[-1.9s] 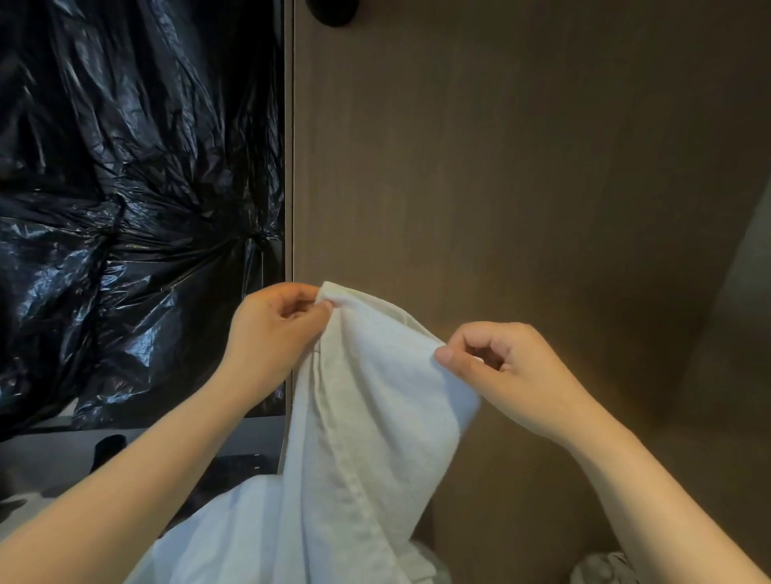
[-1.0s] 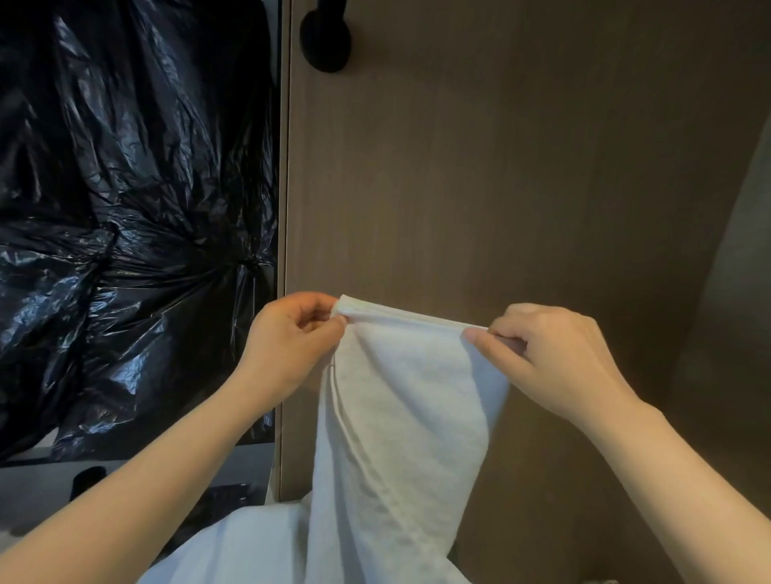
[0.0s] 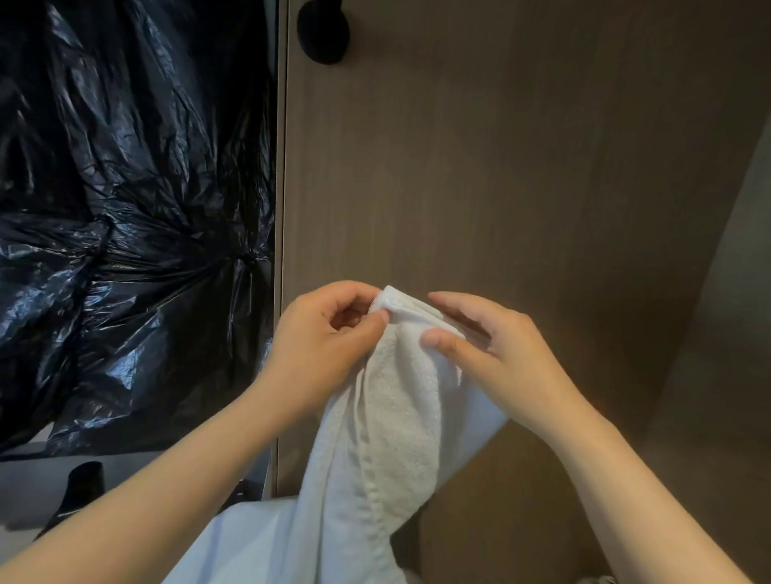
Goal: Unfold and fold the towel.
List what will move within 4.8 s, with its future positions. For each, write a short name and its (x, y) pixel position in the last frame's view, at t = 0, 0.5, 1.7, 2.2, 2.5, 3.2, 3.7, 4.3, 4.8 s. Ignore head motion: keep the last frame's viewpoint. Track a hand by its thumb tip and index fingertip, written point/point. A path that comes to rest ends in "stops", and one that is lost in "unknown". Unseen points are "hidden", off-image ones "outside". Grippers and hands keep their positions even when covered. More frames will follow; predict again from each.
white hand towel: (385, 440) (405, 459) outside outside outside outside outside outside outside
left hand: (381, 310)/(393, 302) (353, 419)/(354, 416) outside/(281, 554) outside outside outside outside outside outside
right hand: (423, 332)/(421, 299) (417, 297)/(416, 315) (431, 553)/(441, 528) outside/(274, 575) outside/(245, 556) outside outside outside outside

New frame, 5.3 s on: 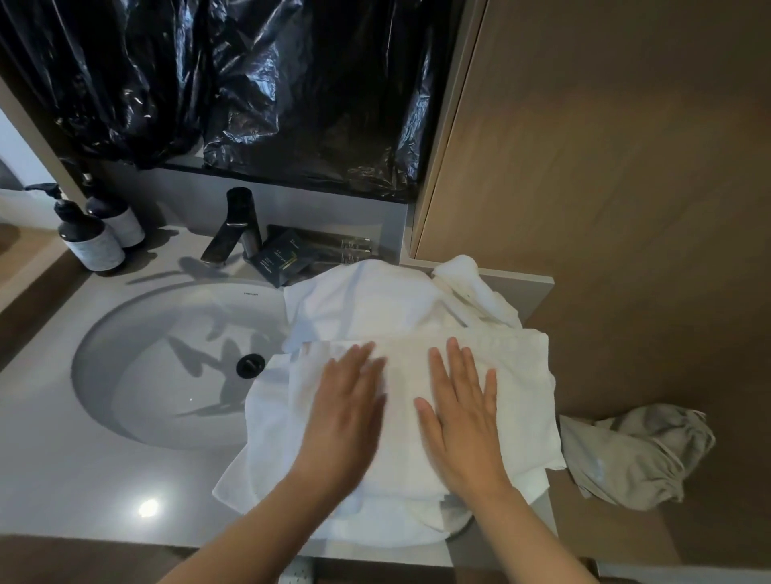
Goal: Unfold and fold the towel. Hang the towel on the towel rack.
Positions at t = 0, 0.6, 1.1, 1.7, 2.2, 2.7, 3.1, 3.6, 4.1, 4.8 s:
white hand towel: (404, 415) (432, 412) (394, 393) (438, 411) (394, 409) (433, 380) (389, 364) (461, 256) outside hidden
left hand: (380, 393)/(376, 360) (416, 415)/(380, 355) (489, 404)/(484, 378) (591, 461)/(566, 424) (507, 408)/(509, 410) (418, 331)/(391, 359) (369, 307)/(354, 324) (414, 122)/(424, 151) unknown
right hand: (423, 395)/(437, 348) (514, 419)/(532, 395) (553, 410)/(560, 435) (588, 379)/(598, 405) (559, 335)/(538, 352) (520, 311)/(512, 296) (486, 292)/(472, 290) (669, 151)/(650, 139) unknown

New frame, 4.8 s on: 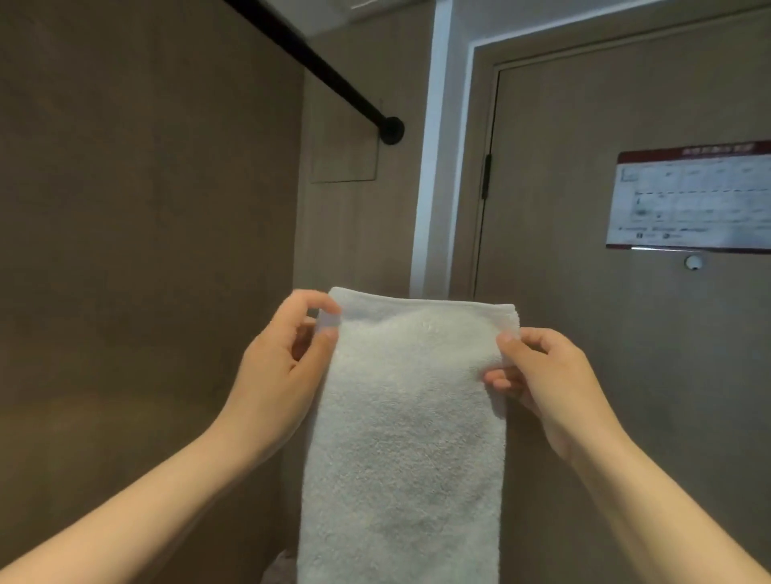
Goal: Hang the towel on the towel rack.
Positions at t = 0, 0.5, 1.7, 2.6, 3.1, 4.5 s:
white hand towel: (407, 440) (407, 321) (366, 215) (342, 182) (349, 183) (338, 168)
left hand: (335, 331)/(343, 316) (377, 280)/(375, 250) (357, 174)/(360, 135) (357, 67)/(328, 61) (370, 131)/(338, 132) (360, 63)/(338, 54)
right hand: (499, 330)/(496, 336) (465, 273)/(453, 262) (379, 186)/(396, 153) (384, 95)/(374, 119) (384, 92)/(373, 111) (377, 85)/(375, 75)

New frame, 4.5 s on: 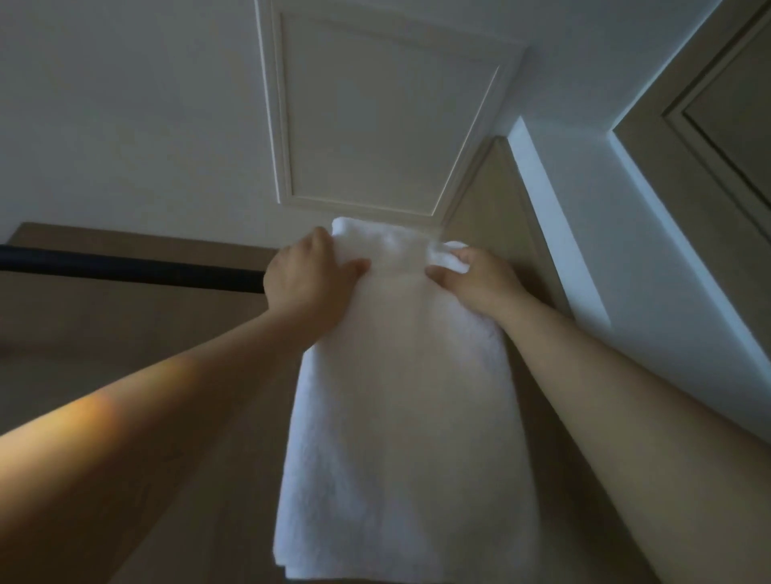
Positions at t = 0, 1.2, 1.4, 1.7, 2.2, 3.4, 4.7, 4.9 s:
white hand towel: (410, 403) (424, 415) (422, 392) (417, 384) (428, 384) (416, 351) (404, 352) (403, 353)
left hand: (363, 251)/(329, 258) (352, 287)/(311, 258) (356, 271)/(338, 251) (361, 260)/(345, 261) (379, 309)/(335, 285) (359, 371)/(362, 398) (338, 395)/(342, 417) (336, 401)/(343, 416)
right hand: (425, 261)/(437, 252) (465, 285)/(470, 297) (463, 273)/(474, 287) (467, 262)/(482, 266) (441, 284)/(455, 260) (462, 310)/(473, 302) (459, 386)/(455, 400) (460, 387)/(449, 393)

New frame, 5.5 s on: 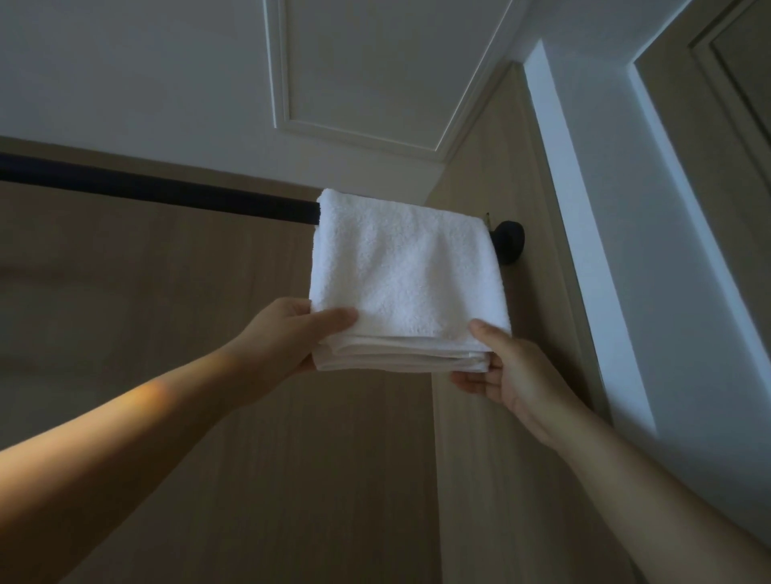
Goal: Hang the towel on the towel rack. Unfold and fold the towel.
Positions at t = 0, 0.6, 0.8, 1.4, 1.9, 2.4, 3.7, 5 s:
white hand towel: (407, 283) (403, 281) (402, 285) (391, 292) (404, 289) (428, 290) (445, 286) hidden
left hand: (353, 317)/(353, 336) (356, 316)/(324, 317) (353, 257)/(339, 282) (354, 267)/(343, 283) (365, 269)/(355, 285) (393, 271)/(381, 282) (369, 550)/(364, 509) unknown
right hand: (465, 328)/(449, 342) (451, 332)/(479, 319) (444, 342)/(486, 304) (365, 193)/(384, 214) (392, 189)/(404, 222) (442, 196)/(450, 224) (445, 528)/(441, 495) unknown

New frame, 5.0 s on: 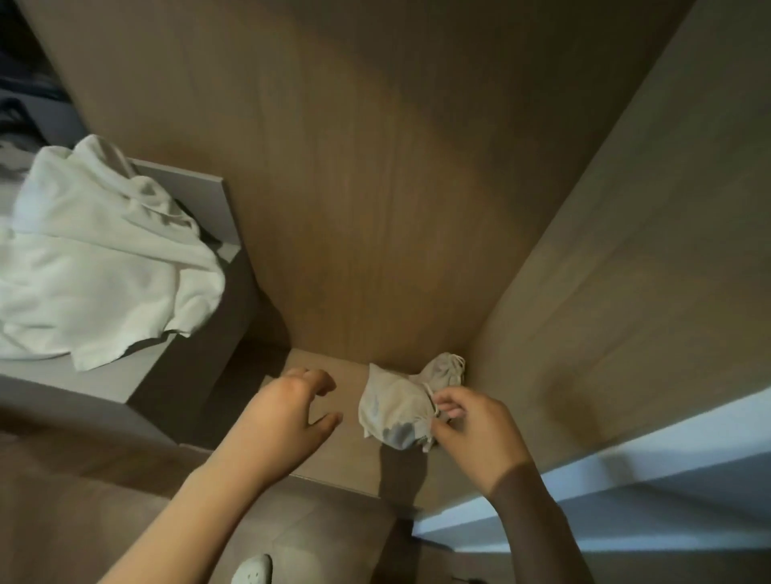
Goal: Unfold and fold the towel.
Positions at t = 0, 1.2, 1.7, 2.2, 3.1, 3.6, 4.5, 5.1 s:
white towel with small logo: (102, 271) (102, 271) (102, 271) (102, 271) (35, 245) (4, 240) outside outside
left hand: (347, 407)/(344, 375) outside outside (28, 169)/(38, 153) (31, 189)/(37, 182) (4, 235)/(24, 206) outside outside
right hand: (430, 419)/(428, 396) (49, 347)/(56, 321) (103, 224)/(108, 217) (122, 204)/(124, 194) (93, 181)/(101, 188) (38, 250)/(81, 224) outside outside

